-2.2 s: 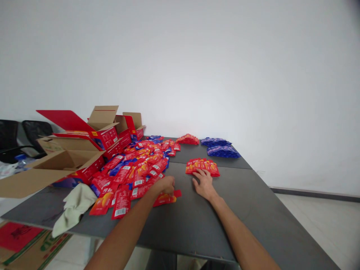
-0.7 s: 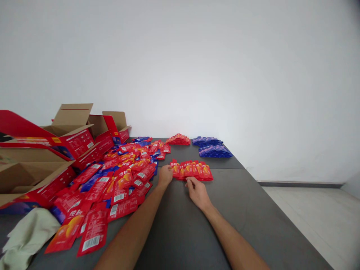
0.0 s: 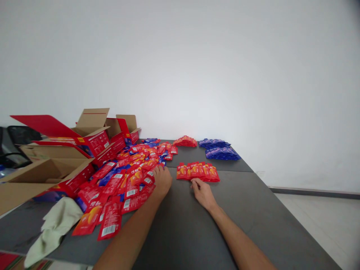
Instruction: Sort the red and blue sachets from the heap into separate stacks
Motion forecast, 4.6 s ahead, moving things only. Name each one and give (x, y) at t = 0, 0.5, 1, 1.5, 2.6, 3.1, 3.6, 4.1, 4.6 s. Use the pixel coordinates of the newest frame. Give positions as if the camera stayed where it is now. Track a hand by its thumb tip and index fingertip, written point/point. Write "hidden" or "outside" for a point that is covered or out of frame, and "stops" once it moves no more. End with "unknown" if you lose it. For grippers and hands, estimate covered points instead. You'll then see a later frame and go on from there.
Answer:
red sachet: hidden (148, 180) (171, 190) (175, 193) (185, 170) (185, 169) (182, 172) (182, 172) hidden
red sachet: hidden hidden (152, 177) (152, 177) (152, 177) (152, 177) (148, 179) (164, 173) (184, 175)
left hand: (167, 175)/(166, 170) (162, 174)/(162, 173) (172, 182)/(171, 181) (175, 181)/(174, 183) (182, 171)/(182, 171) (181, 171)/(184, 168) (164, 180)/(161, 174) (161, 176)/(162, 175) (179, 172)/(178, 169)
right hand: (194, 181)/(190, 183) (194, 182)/(191, 187) (193, 183)/(190, 186) (188, 187)/(187, 192) (203, 177)/(198, 177) (200, 182)/(199, 174) (196, 183)/(194, 177) (195, 184)/(192, 180) (189, 186)/(190, 175)

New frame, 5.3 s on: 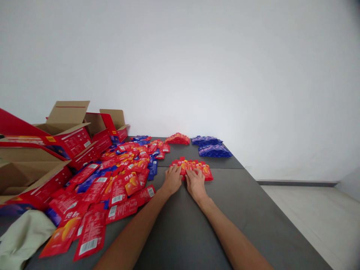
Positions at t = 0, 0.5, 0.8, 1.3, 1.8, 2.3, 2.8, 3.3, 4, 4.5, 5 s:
red sachet: (145, 195) (145, 195) (145, 195) (139, 196) (175, 196) (185, 183) (199, 172) (200, 166) hidden hidden hidden
red sachet: (132, 183) (132, 183) (132, 183) (132, 183) (132, 183) (132, 183) (132, 183) (132, 183) (132, 183) (137, 182) (142, 181)
left hand: (181, 176)/(182, 167) (181, 178)/(180, 168) (175, 182)/(176, 170) (157, 192)/(158, 184) (173, 189)/(178, 186) (180, 192)/(181, 187) (195, 181)/(195, 175) (200, 173)/(197, 169) (183, 181)/(182, 175) (141, 188)/(137, 180) (150, 189)/(149, 182)
right hand: (188, 176)/(185, 171) (187, 177)/(185, 171) (186, 177)/(184, 172) (174, 189)/(168, 186) (179, 188)/(173, 198) (190, 187)/(190, 190) (201, 181)/(204, 173) (205, 173)/(204, 167) (193, 176)/(191, 171) (169, 191)/(167, 183) (166, 198)/(163, 194)

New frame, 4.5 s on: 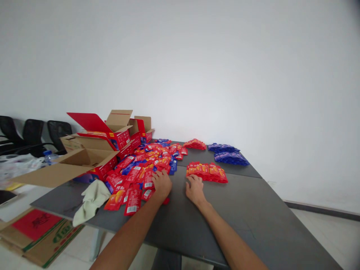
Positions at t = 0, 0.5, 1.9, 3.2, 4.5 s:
red sachet: (163, 175) (166, 173) (195, 174) (201, 167) hidden
red sachet: hidden hidden (168, 172) (168, 172) (176, 171)
left hand: (166, 177)/(163, 171) (172, 180)/(172, 175) (193, 171)/(196, 175) (207, 173)/(207, 168) (173, 173)/(173, 173)
right hand: (188, 183)/(186, 177) (185, 188)/(182, 185) (196, 184)/(196, 172) (211, 174)/(211, 167) (191, 181)/(187, 179)

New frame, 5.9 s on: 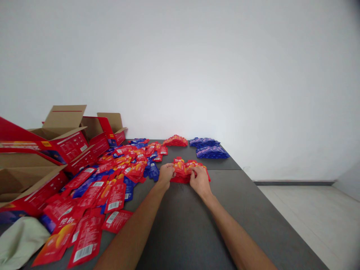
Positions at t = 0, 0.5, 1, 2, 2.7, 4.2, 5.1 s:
stack of red sachets: (190, 173) (190, 173) (188, 170) (185, 167) (179, 157) stops
left hand: (175, 169)/(174, 164) (180, 170)/(182, 166) (180, 174)/(181, 164) (178, 178)/(182, 167) (174, 166)/(177, 157) (171, 159)/(174, 150) (161, 153)/(160, 152)
right hand: (193, 173)/(189, 169) (190, 178)/(192, 169) (190, 183)/(191, 169) (188, 179)/(191, 167) (181, 166)/(184, 157) (184, 164)/(186, 155) (184, 164)/(186, 155)

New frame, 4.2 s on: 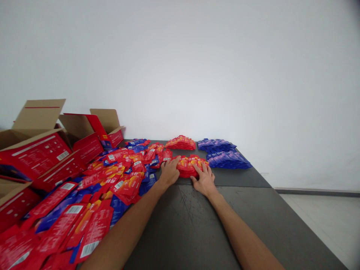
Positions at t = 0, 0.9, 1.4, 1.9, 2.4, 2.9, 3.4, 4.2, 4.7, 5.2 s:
stack of red sachets: (187, 166) (188, 167) (188, 167) (188, 167) (188, 167) (186, 165) (184, 160) stops
red sachet: hidden (154, 156) (154, 153) (184, 159) (186, 163) hidden hidden hidden hidden hidden
left hand: (176, 170)/(179, 157) (163, 161)/(162, 158) (156, 158)/(158, 155) (179, 161)/(179, 158) (182, 162)/(184, 164) (176, 180)/(184, 163) (174, 170)/(182, 157) (173, 168)/(178, 152) (162, 172)/(158, 165) (159, 191)/(155, 189)
right hand: (192, 178)/(195, 164) (193, 178)/(195, 165) (192, 178)/(196, 163) (191, 174)/(196, 161) (193, 177)/(197, 165) (194, 177)/(196, 165) (191, 169)/(193, 159) (190, 167)/(192, 154) (188, 177)/(190, 161) (189, 203)/(189, 185)

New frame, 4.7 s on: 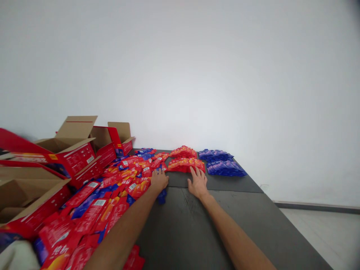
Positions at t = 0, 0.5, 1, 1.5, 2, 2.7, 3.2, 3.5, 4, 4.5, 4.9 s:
red sachet: hidden (155, 184) (166, 192) (179, 192) (193, 200) (184, 197) (155, 191) (157, 194) stops
blue sachet: hidden hidden hidden (161, 237) (161, 237) (161, 237) (161, 237) (168, 238) (193, 220) (196, 217) (192, 225)
left hand: (168, 176)/(164, 171) (166, 191)/(162, 190) (183, 202)/(178, 199) (180, 201)/(180, 200) (191, 209)/(189, 209) (178, 204)/(180, 203) (162, 200)/(158, 194) (174, 216)/(166, 205) (188, 209)/(190, 212) (185, 201)/(180, 199) (186, 205)/(182, 205)
right hand: (190, 181)/(192, 167) (191, 201)/(191, 186) (201, 219)/(199, 204) (201, 216)/(197, 204) (199, 210)/(197, 203) (194, 214)/(193, 201) (193, 217)/(190, 206) (193, 217)/(189, 209) (193, 218)/(192, 200) (204, 208)/(204, 211) (201, 212)/(201, 215)

